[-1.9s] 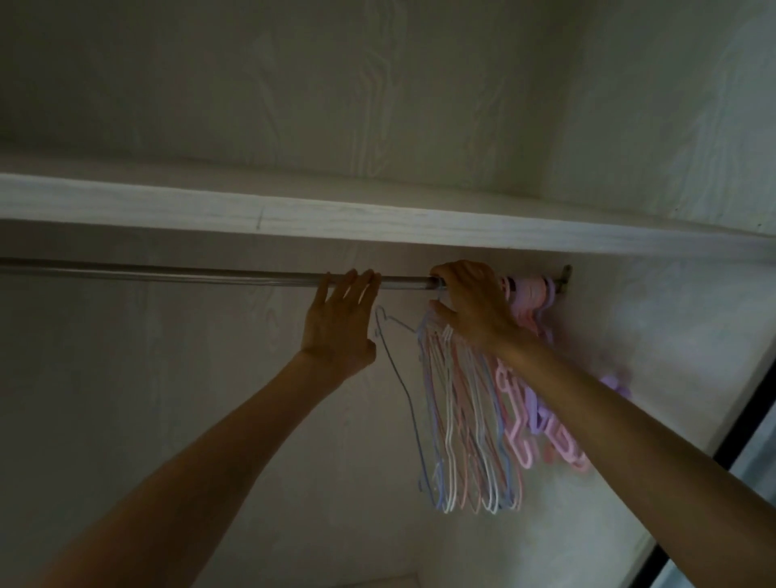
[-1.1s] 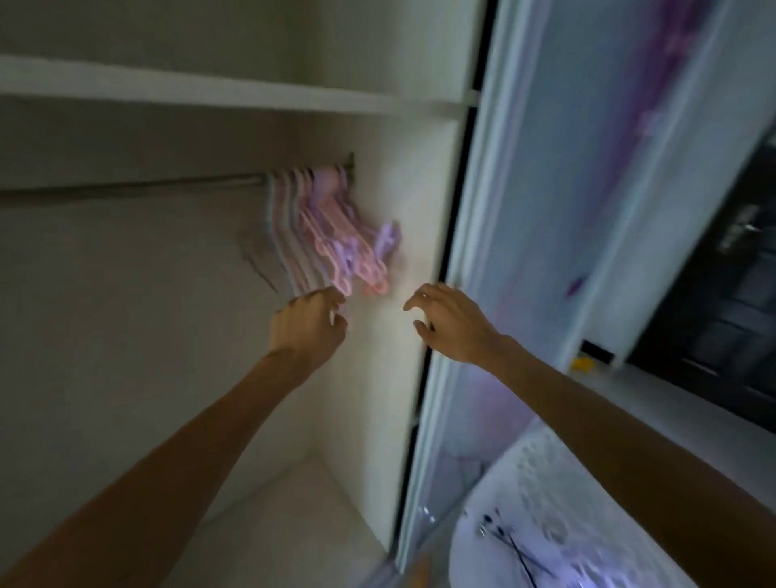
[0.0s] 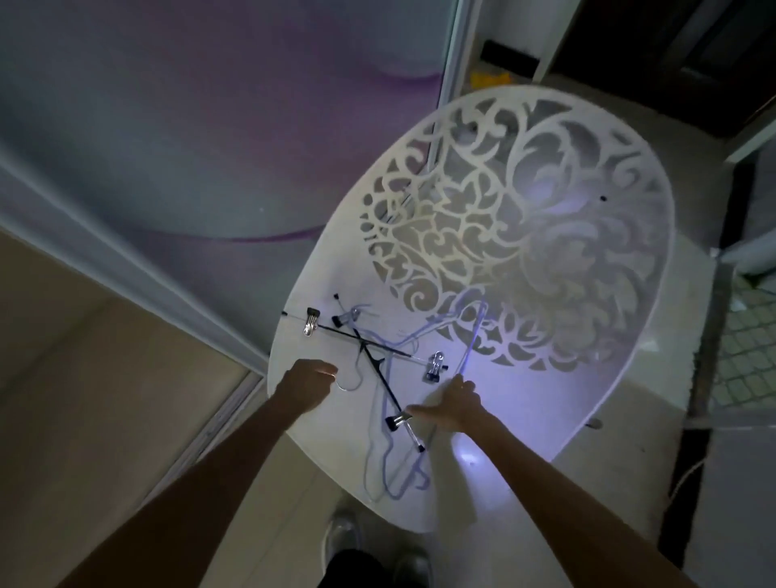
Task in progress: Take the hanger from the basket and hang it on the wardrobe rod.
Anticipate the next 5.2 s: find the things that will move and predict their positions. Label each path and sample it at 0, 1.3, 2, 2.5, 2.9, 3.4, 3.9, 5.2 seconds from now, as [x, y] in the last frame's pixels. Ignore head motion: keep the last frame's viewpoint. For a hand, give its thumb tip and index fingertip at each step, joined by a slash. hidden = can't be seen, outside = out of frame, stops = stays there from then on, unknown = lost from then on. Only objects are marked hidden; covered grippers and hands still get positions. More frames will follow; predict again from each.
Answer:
black clip hanger: [378, 370] [363, 324] [303, 362] [283, 393] [225, 414] hidden hidden hidden
black clip hanger: [366, 342] [396, 373] [404, 369] [400, 374] [373, 379] [94, 408] hidden hidden
left hand: [320, 377]/[334, 371] [351, 322]/[346, 322] [309, 359]/[318, 362] [292, 374]/[303, 381] [236, 409]/[253, 413] outside unknown
right hand: [404, 405]/[451, 382] [432, 406]/[453, 377] [443, 378]/[452, 384] [422, 395]/[411, 397] [402, 403]/[394, 396] [95, 417]/[112, 387] unknown

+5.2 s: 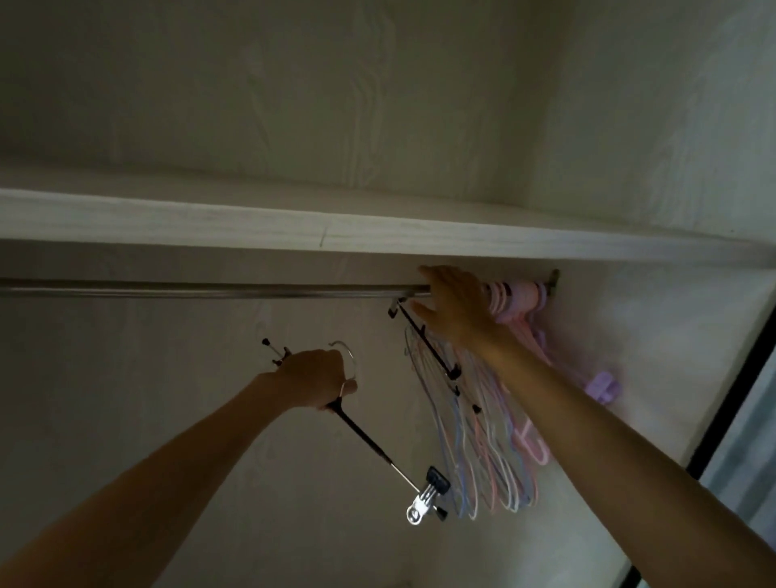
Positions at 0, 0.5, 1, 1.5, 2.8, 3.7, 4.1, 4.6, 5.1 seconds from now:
black clip hanger: [337, 407] [337, 380] [394, 365] [408, 332] [439, 351] stops
black clip hanger: [427, 342] [445, 338] stops
left hand: [353, 381]/[327, 396] [338, 358]/[329, 371] [372, 312]/[368, 338] [334, 307]/[346, 269] [376, 378]/[374, 342] outside outside outside outside
right hand: [413, 299]/[420, 266] [424, 284]/[429, 268] [422, 399]/[418, 419] [418, 371]/[427, 370] [490, 364]/[483, 350] outside outside outside outside

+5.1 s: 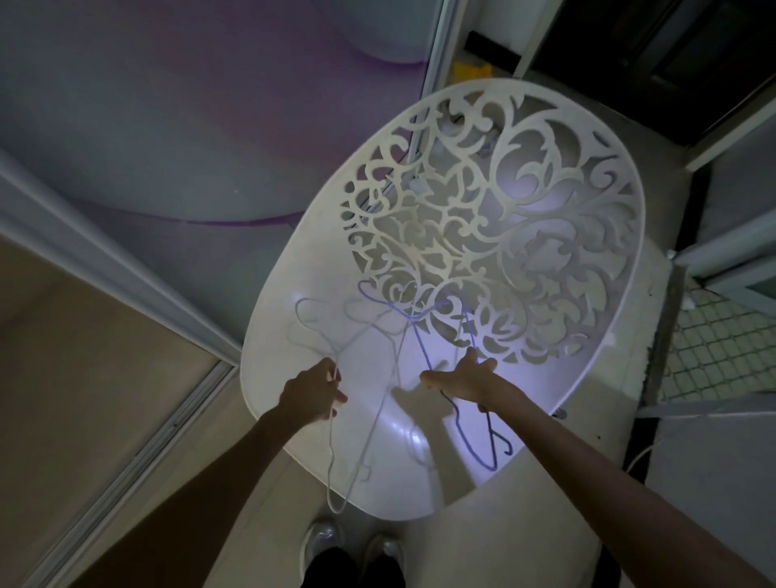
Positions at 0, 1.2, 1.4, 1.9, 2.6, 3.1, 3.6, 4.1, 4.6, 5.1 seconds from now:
blue wire hanger: [455, 364] [361, 392] hidden hidden hidden hidden hidden hidden hidden hidden
white wire hanger: [358, 400] outside hidden hidden hidden hidden hidden hidden hidden hidden
left hand: [334, 382]/[336, 386] outside unknown
right hand: [424, 375]/[476, 344] [285, 522]/[347, 462] unknown

